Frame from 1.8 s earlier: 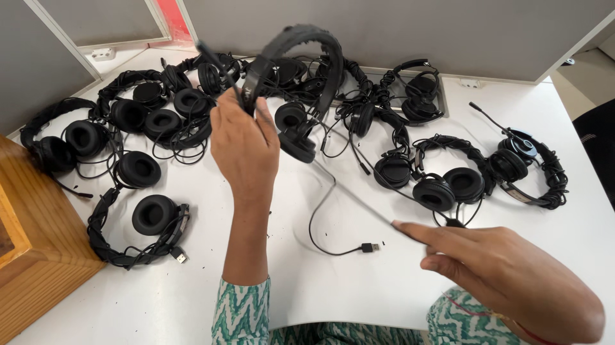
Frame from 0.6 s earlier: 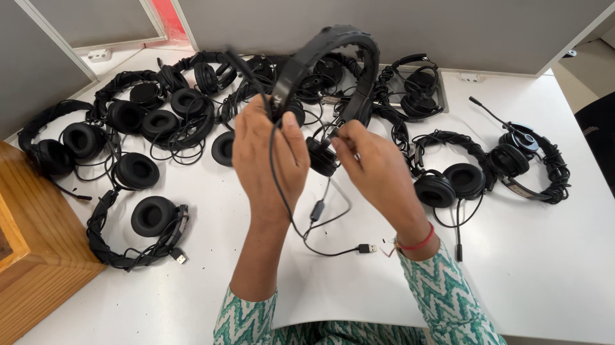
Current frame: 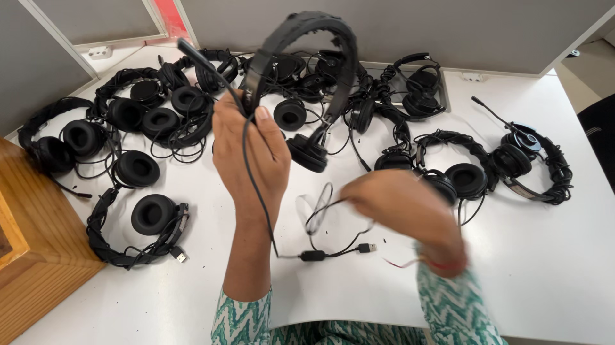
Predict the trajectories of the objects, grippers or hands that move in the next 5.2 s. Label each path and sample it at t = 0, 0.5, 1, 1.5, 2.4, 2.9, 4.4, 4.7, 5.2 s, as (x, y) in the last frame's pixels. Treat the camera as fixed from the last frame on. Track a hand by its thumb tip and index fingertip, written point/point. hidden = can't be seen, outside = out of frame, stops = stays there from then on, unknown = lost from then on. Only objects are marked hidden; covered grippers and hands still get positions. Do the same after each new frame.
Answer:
black USB headset with boom microphone: (309, 23) (283, 37) (331, 72) (379, 152) (436, 195) (418, 163) (354, 94) (373, 115) (413, 166)
left hand: (260, 108)/(245, 98) (247, 102)/(230, 94) (298, 117)/(278, 102) (349, 162)/(324, 134) (359, 186)/(354, 156) (345, 151)/(336, 128) (307, 108)/(291, 79) (339, 127)/(328, 90) (367, 160)/(357, 129)
right hand: (354, 204)/(342, 194) (555, 164)/(582, 144) (298, 201)/(302, 177) (396, 116)/(405, 109) (352, 157)/(349, 148) (357, 168)/(356, 164) (391, 184)/(388, 175) (468, 130)/(461, 131) (511, 118)/(491, 118)

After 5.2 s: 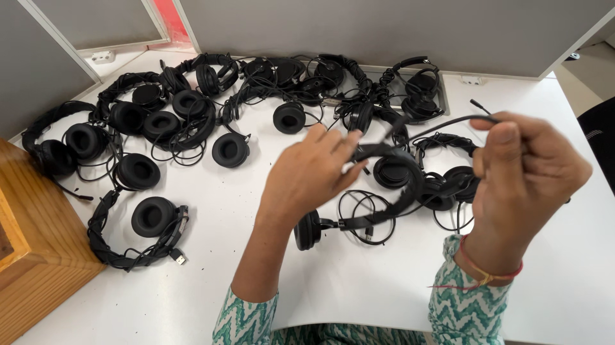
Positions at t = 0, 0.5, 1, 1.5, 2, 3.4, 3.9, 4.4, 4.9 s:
black USB headset with boom microphone: (410, 169) (435, 190) (430, 179) (403, 129) (388, 112) (375, 118) (401, 174) (409, 182) (396, 113)
left hand: (366, 163)/(355, 132) (374, 183)/(369, 141) (367, 174)/(357, 151) (344, 140)/(328, 128) (338, 128)/(317, 124) (346, 135)/(326, 117) (372, 175)/(361, 164) (379, 186)/(375, 160) (344, 135)/(320, 125)
right hand: (504, 122)/(486, 121) (446, 87)/(437, 89) (365, 159)/(358, 147) (420, 152)/(413, 147) (329, 164)/(319, 146) (361, 206)/(360, 191) (412, 124)/(412, 115) (363, 142)/(360, 141) (434, 93)/(432, 89)

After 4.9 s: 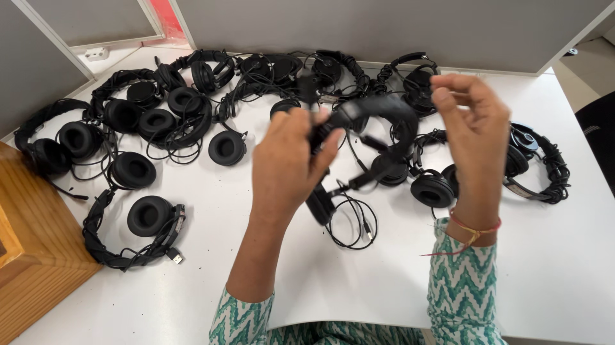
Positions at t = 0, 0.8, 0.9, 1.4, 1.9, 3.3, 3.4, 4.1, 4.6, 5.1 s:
black USB headset with boom microphone: (394, 110) (326, 66) (328, 66) (337, 79) (349, 70) (306, 53) (308, 54) (314, 52) (346, 70) (335, 71)
left hand: (342, 132)/(318, 123) (280, 103)/(254, 101) (282, 105)/(258, 103) (298, 111)/(274, 107) (311, 112)/(286, 118) (252, 101)/(235, 100) (255, 102)/(238, 101) (260, 102)/(242, 100) (309, 110)/(287, 111) (298, 109)/(277, 109)
right hand: (432, 90)/(430, 86) (337, 171)/(336, 159) (332, 169)/(332, 163) (312, 182)/(312, 176) (338, 197)/(332, 185) (395, 173)/(371, 165) (393, 167)/(376, 156) (337, 151)/(337, 140) (335, 166)/(331, 157) (310, 212)/(308, 199)

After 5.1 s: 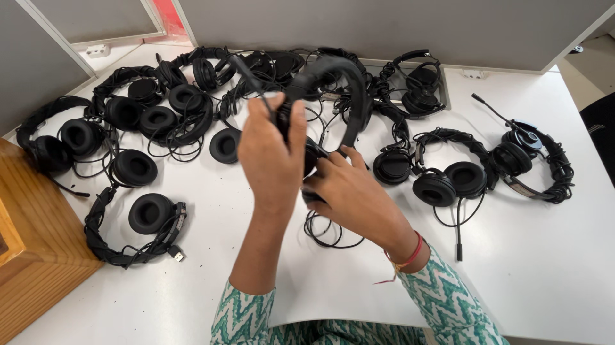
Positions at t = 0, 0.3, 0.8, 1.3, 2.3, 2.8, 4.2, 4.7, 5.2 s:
black USB headset with boom microphone: (338, 66) (314, 52) (318, 54) (320, 49) (305, 45) (332, 59) (356, 65) (372, 81) (390, 114)
left hand: (300, 105)/(279, 104) (270, 97)/(246, 94) (274, 99)/(251, 96) (264, 98)/(245, 96) (252, 97)/(235, 96) (287, 99)/(267, 97) (318, 109)/(295, 105) (342, 120)/(319, 110) (373, 142)/(344, 118)
right hand: (311, 209)/(309, 195) (330, 207)/(324, 213) (331, 223)/(320, 227) (361, 183)/(351, 169) (316, 259)/(309, 253) (386, 204)/(385, 191) (435, 150)/(431, 129) (352, 146)/(345, 138) (387, 158)/(390, 144)

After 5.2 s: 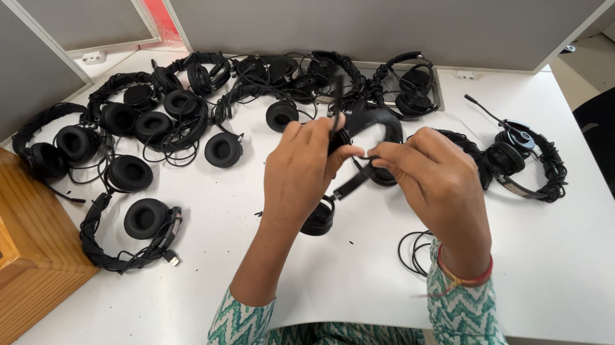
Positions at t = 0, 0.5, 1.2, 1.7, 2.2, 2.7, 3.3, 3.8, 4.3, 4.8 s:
black USB headset with boom microphone: (380, 117) (394, 173) (396, 174) (384, 115) (379, 108) (370, 105) (356, 99) (341, 82) (341, 84) (321, 86)
left hand: (364, 145)/(335, 121) (383, 181)/(360, 151) (381, 184)/(366, 165) (346, 135)/(329, 125) (334, 126)/(319, 120) (330, 126)/(313, 120) (317, 122)/(303, 115) (296, 118)/(280, 109) (287, 114)/(274, 108) (307, 118)/(283, 106)
right hand: (378, 160)/(380, 146) (388, 137)/(389, 132) (370, 146)/(365, 142) (398, 143)/(397, 132) (335, 192)/(339, 176) (297, 215)/(297, 201) (308, 301)/(274, 246) (356, 275)/(326, 246) (422, 132)/(411, 112) (526, 184)/(507, 187)

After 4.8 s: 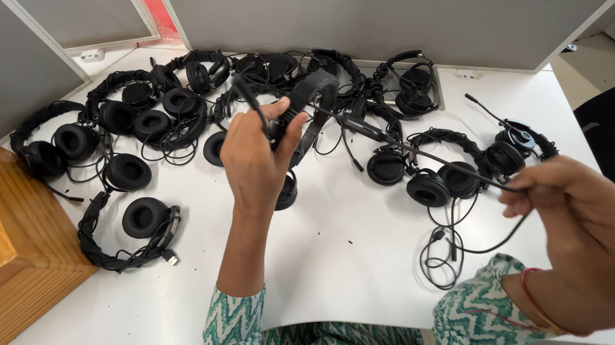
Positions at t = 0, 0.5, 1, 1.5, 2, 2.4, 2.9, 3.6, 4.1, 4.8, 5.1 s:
black USB headset with boom microphone: (321, 83) (352, 110) (393, 149) (389, 153) (421, 192) (396, 161) (382, 125) (371, 111) (364, 105) (338, 93) (361, 91)
left hand: (307, 115)/(282, 104) (344, 138)/(323, 111) (363, 173)/(352, 139) (365, 164)/(354, 153) (372, 196)/(375, 167) (364, 171)/(354, 150) (346, 145)/(332, 121) (334, 136)/(314, 118) (329, 133)/(308, 116) (306, 122)/(284, 106) (301, 119)/(289, 106)
right hand: (526, 181)/(508, 184) (460, 256)/(459, 256) (537, 137)/(539, 144) (506, 135)/(511, 151) (424, 92)/(414, 91) (389, 113)/(383, 106) (386, 154)/(380, 145) (289, 209)/(290, 199) (298, 232)/(286, 223) (335, 210)/(327, 208) (374, 174)/(369, 171)

